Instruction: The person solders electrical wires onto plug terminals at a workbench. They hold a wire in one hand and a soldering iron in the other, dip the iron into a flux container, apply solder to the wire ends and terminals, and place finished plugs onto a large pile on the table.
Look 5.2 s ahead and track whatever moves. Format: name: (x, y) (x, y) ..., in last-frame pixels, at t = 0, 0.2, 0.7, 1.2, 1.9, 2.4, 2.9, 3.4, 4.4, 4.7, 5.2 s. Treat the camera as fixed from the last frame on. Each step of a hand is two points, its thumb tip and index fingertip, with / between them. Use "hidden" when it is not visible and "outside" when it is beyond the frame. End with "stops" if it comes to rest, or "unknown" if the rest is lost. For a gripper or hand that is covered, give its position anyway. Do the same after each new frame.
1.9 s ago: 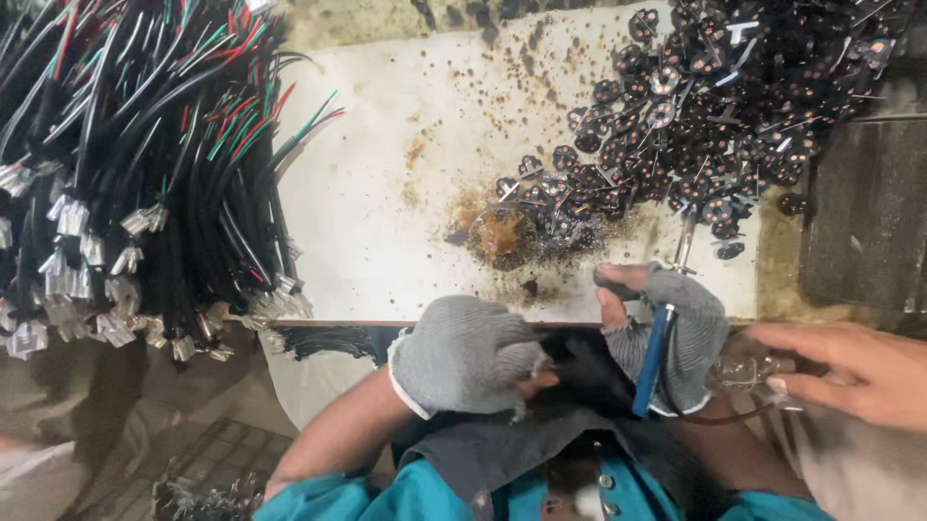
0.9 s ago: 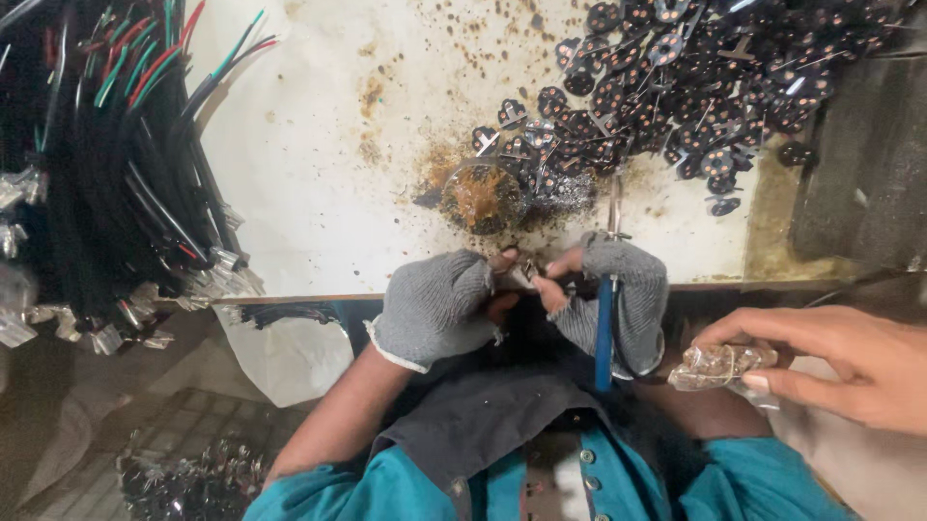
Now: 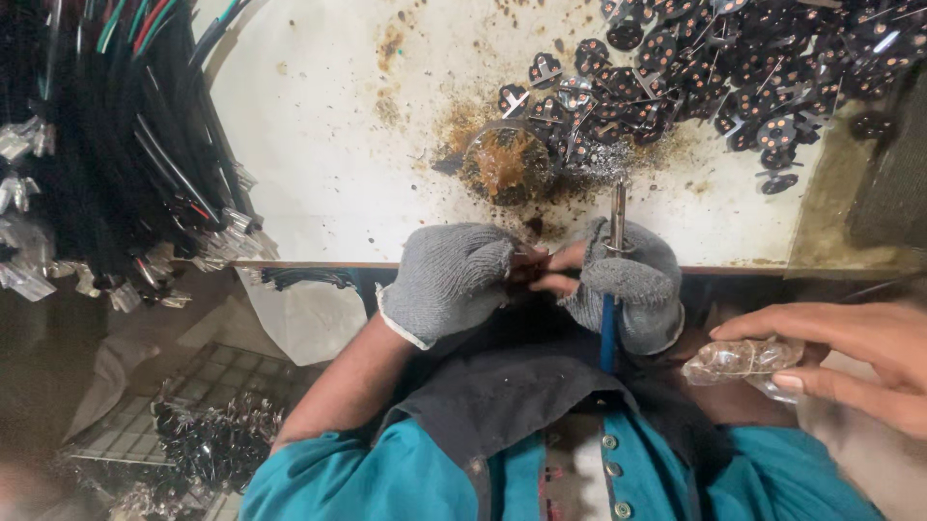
blue-handled soldering iron: (613, 279) (606, 271) (655, 269) (650, 290) (602, 276) (628, 276) (599, 271) (614, 274) (590, 280) (585, 282) (652, 262)
round black terminal plate: (527, 263) (527, 265) (482, 273) (501, 267) (526, 262) (517, 268) (527, 261) (528, 262) hidden hidden hidden
left hand: (515, 294)/(538, 254) (512, 296)/(534, 259) (471, 276)/(490, 254) (481, 290)/(511, 251) (506, 292)/(520, 261) (498, 290)/(518, 266) (512, 284)/(521, 267) (504, 293)/(526, 262) (468, 291)/(498, 283) (475, 304)/(496, 302) (460, 264)/(465, 258)
right hand: (551, 273)/(550, 263) (591, 262)/(573, 257) (585, 253)/(598, 245) (568, 257)/(569, 232) (542, 264)/(536, 245) (563, 248)/(556, 226) (553, 256)/(549, 247) (546, 261)/(545, 250) (558, 260)/(554, 243) (558, 251)/(547, 240) (587, 240)/(578, 221)

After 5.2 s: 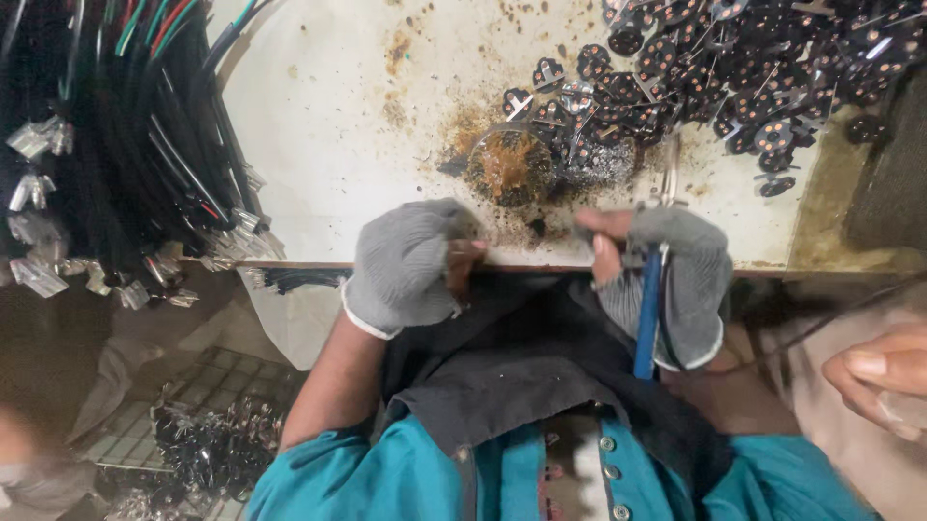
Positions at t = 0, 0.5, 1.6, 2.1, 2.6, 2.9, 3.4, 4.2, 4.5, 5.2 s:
blue-handled soldering iron: (655, 258) (622, 266) (606, 264) (608, 251) (625, 261) (686, 288) (660, 274) (633, 294) (647, 287) (640, 286)
round black terminal plate: hidden (551, 260) (546, 231) stops
black cable with red and green wires: hidden hidden hidden hidden (223, 198) (520, 310) (499, 321) (519, 304) (509, 301) (508, 293)
left hand: (466, 259)/(471, 252) (536, 279)/(540, 263) (523, 266)/(513, 263) (213, 182)/(165, 165) (252, 254)/(236, 240) (470, 358)/(476, 337) (441, 349)/(461, 334) (530, 298)/(522, 312) (542, 313)/(525, 294) (536, 298)/(524, 291)
right hand: (590, 237)/(581, 218) (554, 273)/(553, 241) (559, 238)/(565, 231) (546, 241)/(576, 245) (565, 253)/(586, 215) (821, 394)/(824, 374) (842, 398)/(840, 372) (818, 351)/(813, 349) (819, 350)/(851, 365) (769, 428)/(726, 385)

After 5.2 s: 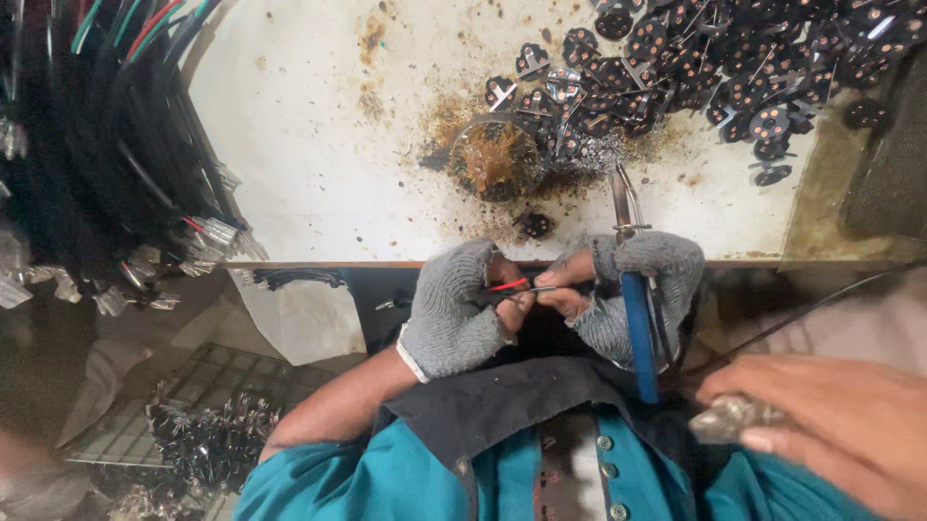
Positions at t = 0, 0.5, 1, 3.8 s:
blue-handled soldering iron: (632, 281) (619, 269) (617, 269) (660, 283)
left hand: (523, 300)/(510, 292) (517, 304)/(487, 286) (518, 306)/(497, 273) outside
right hand: (763, 426)/(719, 381) (661, 429)/(621, 380) (663, 432)/(622, 384) (589, 289)/(598, 279)

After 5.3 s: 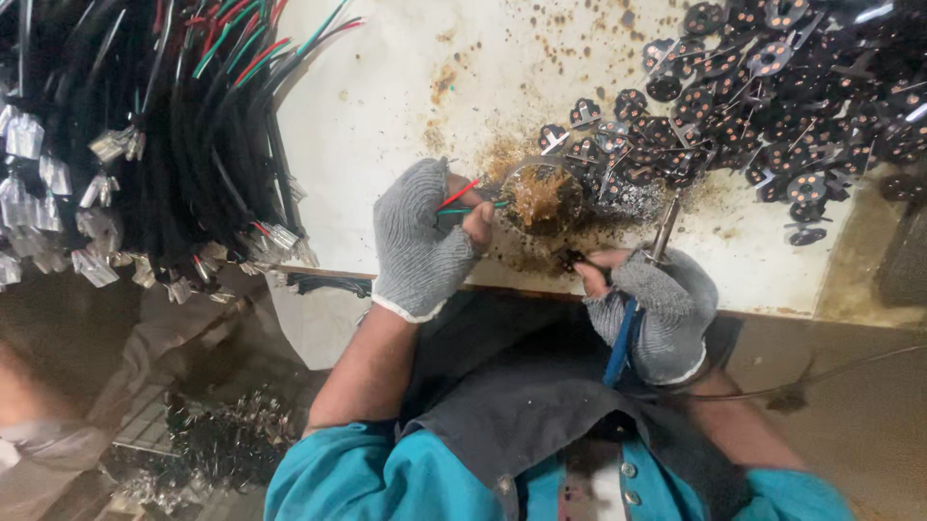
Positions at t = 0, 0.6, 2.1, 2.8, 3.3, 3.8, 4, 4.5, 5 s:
blue-handled soldering iron: (640, 289) (626, 290) (614, 352) (617, 354) (620, 358) (605, 344) (605, 343) (633, 337) (634, 296)
round black terminal plate: (571, 260) (569, 260) (559, 267) (559, 267) (559, 267) (559, 267) (559, 267) (559, 267) (551, 264)
black cable with red and green wires: (443, 207) (454, 195) (536, 289) stops
left hand: (486, 205)/(466, 206) (494, 194)/(479, 188) (543, 306)/(528, 281) (537, 302)/(527, 280) (535, 297)/(531, 281) (538, 297)/(529, 279) (538, 302)/(530, 276) stops
right hand: (588, 273)/(626, 273) (576, 279)/(589, 275) (592, 349)/(586, 322) (591, 342)/(583, 321) (599, 347)/(592, 324) (599, 354)/(596, 345) (594, 349)/(598, 351) (596, 330)/(611, 314) (588, 293)/(583, 276)

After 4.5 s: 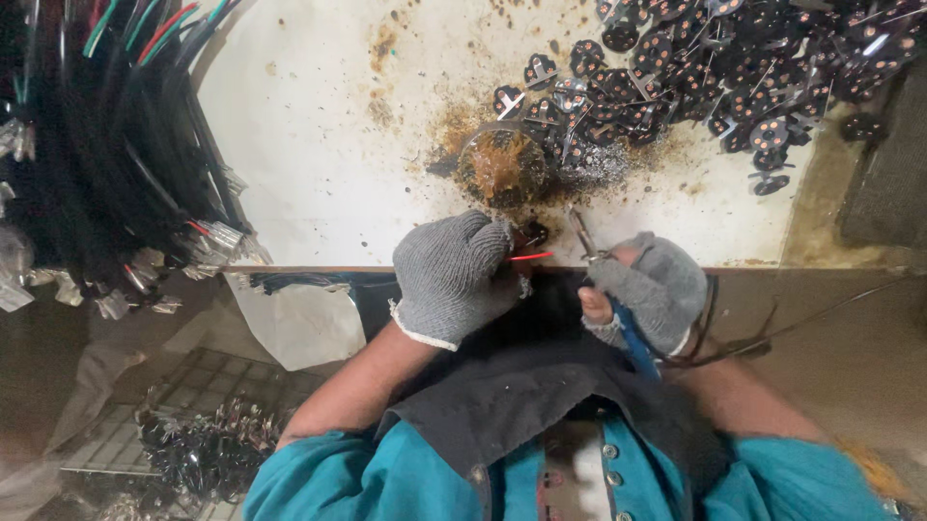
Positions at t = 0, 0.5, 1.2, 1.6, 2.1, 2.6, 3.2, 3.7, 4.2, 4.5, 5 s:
blue-handled soldering iron: (614, 295) (613, 253) (612, 252) (617, 269) (624, 274) (636, 294) (625, 291) (659, 252) (658, 242) (652, 253) (642, 290)
round black terminal plate: (535, 233) (526, 229) (525, 234) (527, 255) (531, 266) (532, 237) (521, 237) (402, 126) (430, 87) (417, 97) (556, 273)
black cable with red and green wires: (513, 259) (513, 257) (515, 260) (521, 271) (521, 284) (521, 283) (509, 284) (402, 193) (415, 144) (410, 160) (511, 304)
left hand: (514, 272)/(501, 250) (513, 273)/(505, 247) (520, 274)/(507, 248) (518, 282)/(509, 273) (513, 311)/(504, 286) (523, 296)/(516, 299) (531, 309)/(514, 299) (447, 192)/(426, 199) (455, 153)/(438, 151) (453, 163)/(433, 167) (532, 332)/(521, 328)
right hand: (577, 292)/(591, 275) (566, 255)/(560, 238) (537, 271)/(545, 240) (538, 264)/(541, 258) (548, 278)/(552, 274) (552, 293)/(554, 287) (550, 295)/(553, 289) (583, 240)/(587, 232) (581, 220)/(586, 217) (581, 229)/(583, 222) (553, 282)/(562, 247)

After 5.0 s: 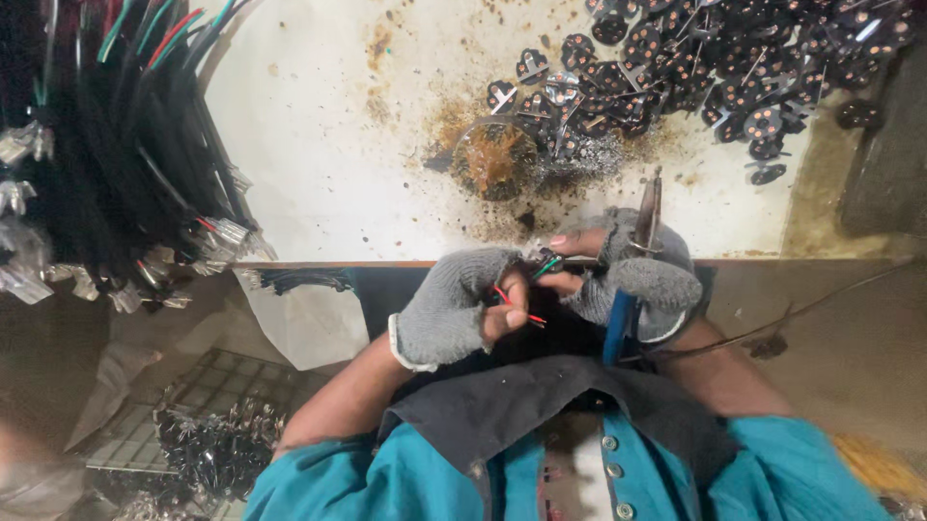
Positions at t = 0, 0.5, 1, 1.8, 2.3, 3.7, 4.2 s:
blue-handled soldering iron: (632, 275) (593, 254) (590, 255) (621, 295) (595, 307) (587, 310) (602, 315)
round black terminal plate: (547, 260) (528, 231) (526, 227) (528, 222) (526, 219) (524, 222) (523, 227)
black cable with red and green wires: (503, 291) (507, 250) (508, 248) (513, 241) (512, 238) (509, 243) (509, 248)
left hand: (524, 318)/(513, 315) (507, 265)/(503, 243) (515, 254)/(504, 240) (521, 247)/(506, 234) (521, 243)/(504, 233) (521, 251)/(502, 243) (522, 251)/(504, 245)
right hand: (544, 269)/(552, 234) (541, 247)/(557, 244) (542, 249)/(547, 243) (579, 333)/(576, 269) (573, 309)/(573, 291) (566, 313)/(580, 326) (584, 309)/(577, 295)

